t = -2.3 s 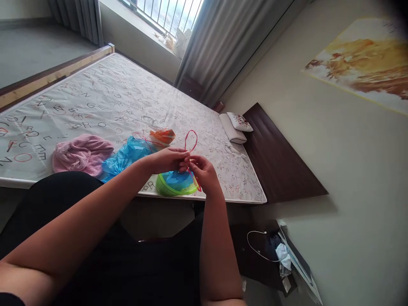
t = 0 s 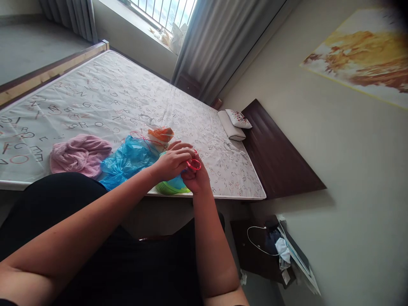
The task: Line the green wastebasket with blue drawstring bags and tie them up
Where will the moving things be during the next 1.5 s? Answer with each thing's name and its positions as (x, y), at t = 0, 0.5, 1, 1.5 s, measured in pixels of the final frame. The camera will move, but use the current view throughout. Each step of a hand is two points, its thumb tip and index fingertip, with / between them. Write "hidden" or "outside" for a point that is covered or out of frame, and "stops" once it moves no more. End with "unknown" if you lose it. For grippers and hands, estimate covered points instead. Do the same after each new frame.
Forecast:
blue drawstring bag: (178, 181) (181, 174) (178, 169) (174, 172)
left hand: (189, 161)/(192, 165) (190, 156)/(192, 159) (172, 138)/(167, 144) (179, 146)/(177, 155)
right hand: (192, 151)/(192, 162) (213, 153)/(210, 157) (229, 155)/(223, 165) (175, 175)/(184, 162)

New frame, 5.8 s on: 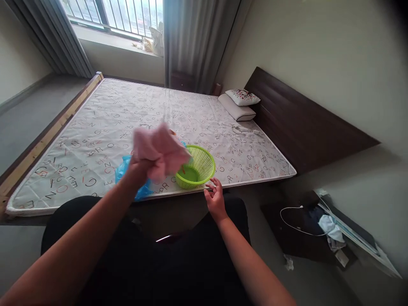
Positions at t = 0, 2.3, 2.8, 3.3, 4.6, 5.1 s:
green wastebasket: (194, 167) (180, 167) (181, 168) (180, 169) (185, 165) (185, 165)
pink towel: (159, 151) hidden hidden (192, 160) (164, 163) (135, 163)
left hand: (170, 159)/(166, 157) (184, 183)/(184, 178) (184, 182)/(186, 178) (184, 181)/(186, 174) unknown

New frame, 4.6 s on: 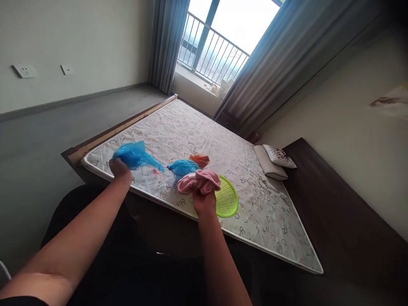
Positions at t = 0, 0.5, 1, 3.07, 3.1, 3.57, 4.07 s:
blue drawstring bag: hidden hidden (220, 208) (206, 223) stops
pink towel: (200, 182) (177, 169) stops

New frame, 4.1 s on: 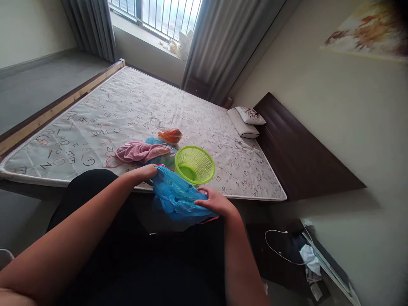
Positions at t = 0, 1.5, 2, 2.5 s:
blue drawstring bag: (180, 197) (197, 167) (196, 163) (189, 173)
right hand: (193, 204)/(195, 193) (204, 180)/(201, 173) (225, 175)/(226, 174) (213, 179)/(213, 179)

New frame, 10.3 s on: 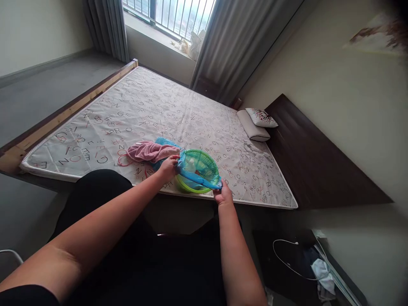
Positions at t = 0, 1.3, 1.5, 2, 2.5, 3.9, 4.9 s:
left hand: (180, 163)/(180, 157) (191, 131)/(194, 121) (206, 140)/(211, 136) (207, 149)/(199, 162) (206, 168)/(202, 171) (202, 162)/(194, 170) (192, 155)/(194, 155)
right hand: (220, 176)/(221, 180) (243, 150)/(242, 147) (226, 151)/(225, 144) (201, 159)/(206, 152) (234, 150)/(235, 149) (207, 166)/(207, 158) (196, 180)/(198, 186)

